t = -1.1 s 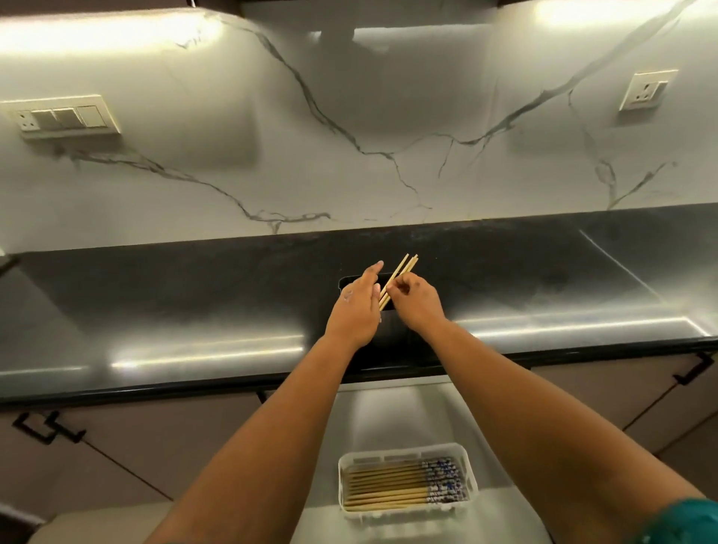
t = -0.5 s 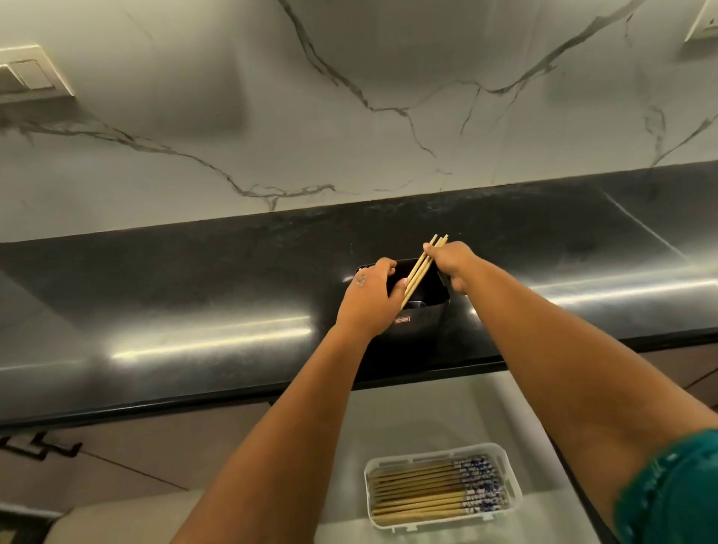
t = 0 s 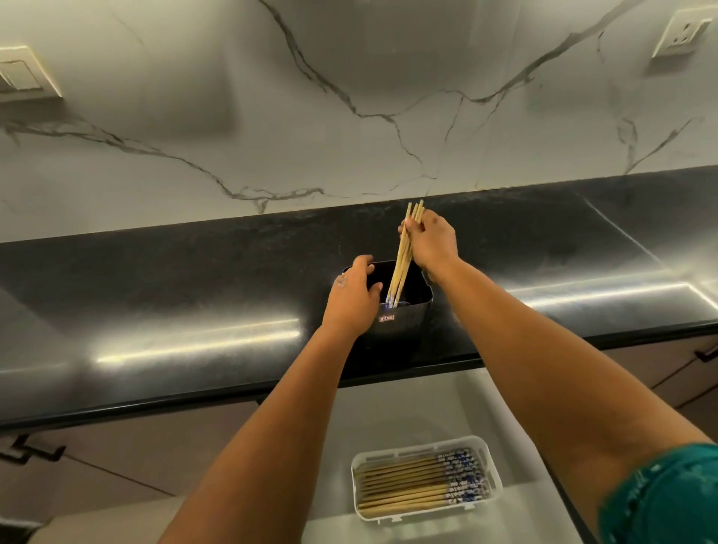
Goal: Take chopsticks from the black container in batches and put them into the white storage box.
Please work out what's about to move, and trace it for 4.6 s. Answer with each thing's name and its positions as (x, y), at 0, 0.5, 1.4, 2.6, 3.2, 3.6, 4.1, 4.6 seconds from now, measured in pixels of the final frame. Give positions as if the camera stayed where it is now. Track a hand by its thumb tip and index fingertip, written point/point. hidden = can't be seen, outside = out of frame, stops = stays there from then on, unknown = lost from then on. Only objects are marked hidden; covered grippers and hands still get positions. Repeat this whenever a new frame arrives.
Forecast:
bunch of wooden chopsticks with blue patterned ends: (402, 260) (459, 301) (466, 446) (453, 471) (432, 477) (429, 473) (419, 478) hidden
left hand: (378, 280)/(367, 250) (473, 292)/(478, 293) (498, 441)/(490, 425) (489, 467)/(492, 466) (382, 464)/(394, 466) (340, 478)/(347, 477) (411, 509)/(388, 465) (404, 492)/(388, 472)
right hand: (411, 215)/(408, 225) (457, 217)/(441, 222) (611, 423)/(544, 418) (487, 513)/(486, 445) (471, 502)/(466, 472) (480, 490)/(469, 466) (455, 474)/(442, 449) (462, 457)/(453, 446)

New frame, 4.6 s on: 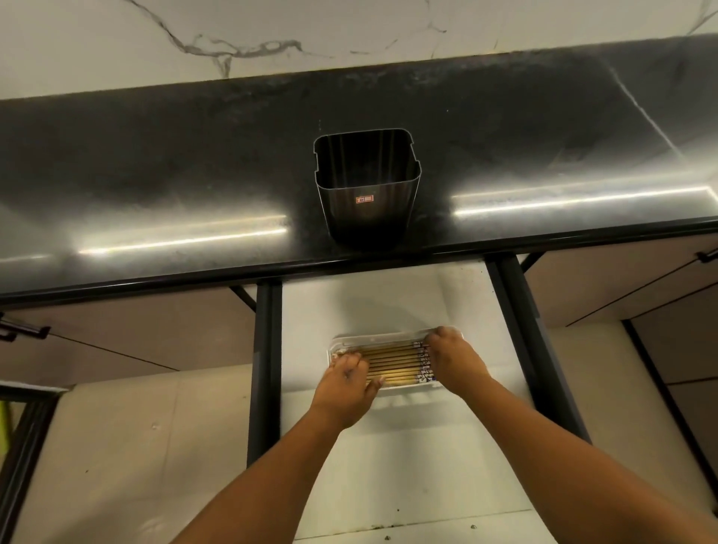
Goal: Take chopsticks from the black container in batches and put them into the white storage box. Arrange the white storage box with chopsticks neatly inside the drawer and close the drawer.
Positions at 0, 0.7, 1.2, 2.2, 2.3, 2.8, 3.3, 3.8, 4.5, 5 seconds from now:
white plastic storage box: (395, 361) (396, 362) (397, 362) (396, 362) (396, 362) (396, 363) (398, 368) (398, 368) (399, 366) (384, 268)
kitchen drawer with white interior and black handle: (399, 389) (399, 389) (399, 389) (399, 389) (399, 389) (399, 389) (399, 389) (399, 389) (404, 379) (387, 283)
left hand: (376, 372)/(363, 355) (331, 355)/(336, 369) (335, 364)/(324, 365) (329, 370)/(328, 366) (328, 370)/(328, 365) (329, 368)/(327, 364) (360, 411)/(318, 385) (394, 541)/(376, 492) outside (369, 423)/(343, 375)
right hand: (437, 345)/(430, 334) (466, 337)/(460, 351) (461, 362)/(457, 352) (462, 364)/(459, 355) (461, 365)/(464, 350) (461, 363)/(460, 353) (474, 400)/(487, 365) (499, 511)/(510, 467) outside/(521, 533) (474, 405)/(472, 353)

